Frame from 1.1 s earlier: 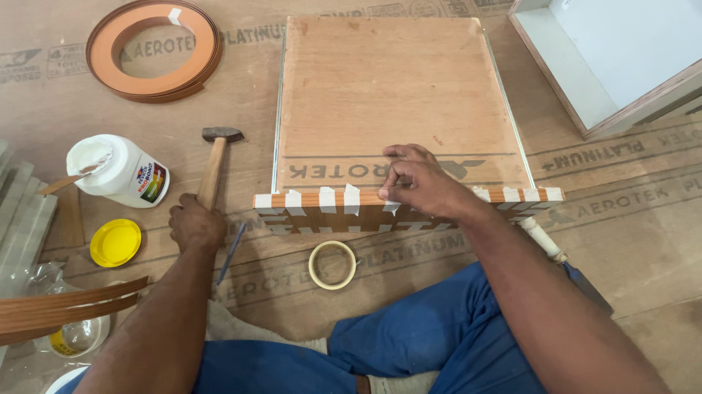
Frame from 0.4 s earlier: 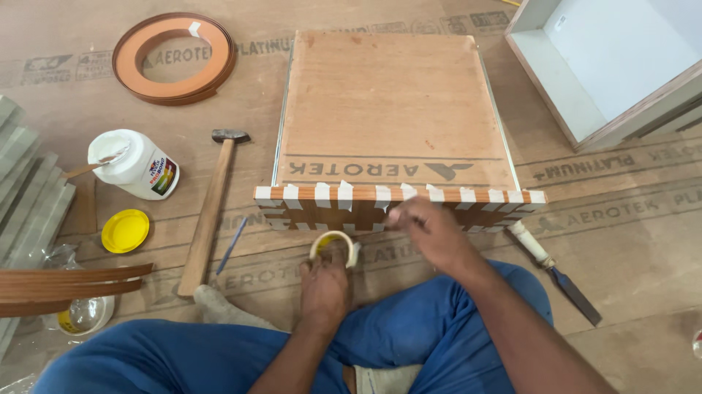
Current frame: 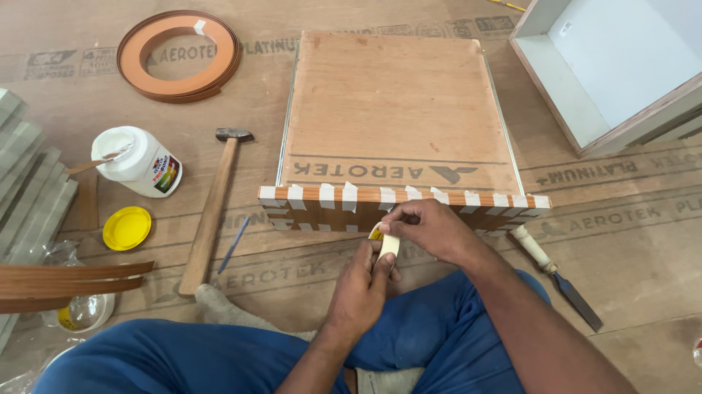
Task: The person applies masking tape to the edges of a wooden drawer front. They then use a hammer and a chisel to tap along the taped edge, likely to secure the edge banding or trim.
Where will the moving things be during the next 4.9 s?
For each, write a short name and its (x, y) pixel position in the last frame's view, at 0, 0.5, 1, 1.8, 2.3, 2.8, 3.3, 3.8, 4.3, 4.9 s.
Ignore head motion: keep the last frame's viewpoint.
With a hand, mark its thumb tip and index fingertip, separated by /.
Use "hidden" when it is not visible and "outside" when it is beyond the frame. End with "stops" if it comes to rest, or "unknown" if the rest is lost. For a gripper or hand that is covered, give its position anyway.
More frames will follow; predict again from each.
masking tape roll: (385, 242) (369, 222) (367, 223) (364, 223) (364, 224) (366, 235) (369, 249) (323, 268) (326, 277) (326, 277)
left hand: (391, 255)/(389, 254) (379, 221)/(386, 226) (377, 224)/(386, 239) (368, 218)/(379, 241) (369, 217)/(380, 240) (368, 218)/(380, 239) (367, 245)/(373, 263) (352, 267)/(332, 264) (364, 208)/(360, 189) (358, 218)/(353, 175)
right hand: (384, 228)/(384, 226) (377, 209)/(382, 194) (370, 188)/(378, 191) (365, 188)/(369, 185) (369, 188)/(378, 173) (358, 218)/(367, 192) (361, 219)/(367, 188) (367, 222)/(374, 189) (380, 213)/(386, 183) (405, 216)/(414, 195)

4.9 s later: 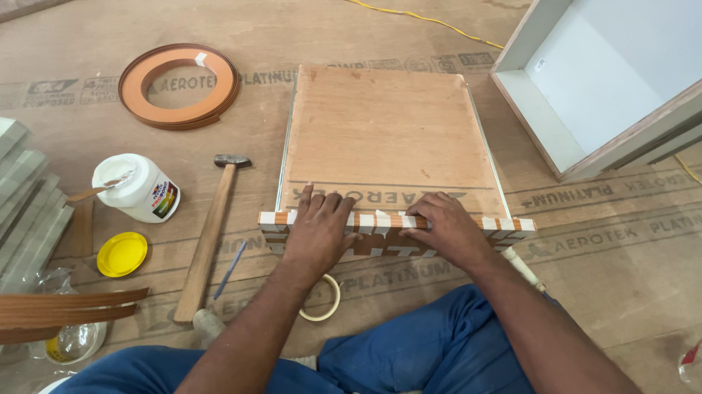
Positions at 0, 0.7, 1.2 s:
left hand: (357, 239)/(351, 198) (381, 237)/(376, 200) (372, 234)/(376, 183)
right hand: (402, 236)/(410, 215) (393, 243)/(401, 205) (387, 253)/(387, 198)

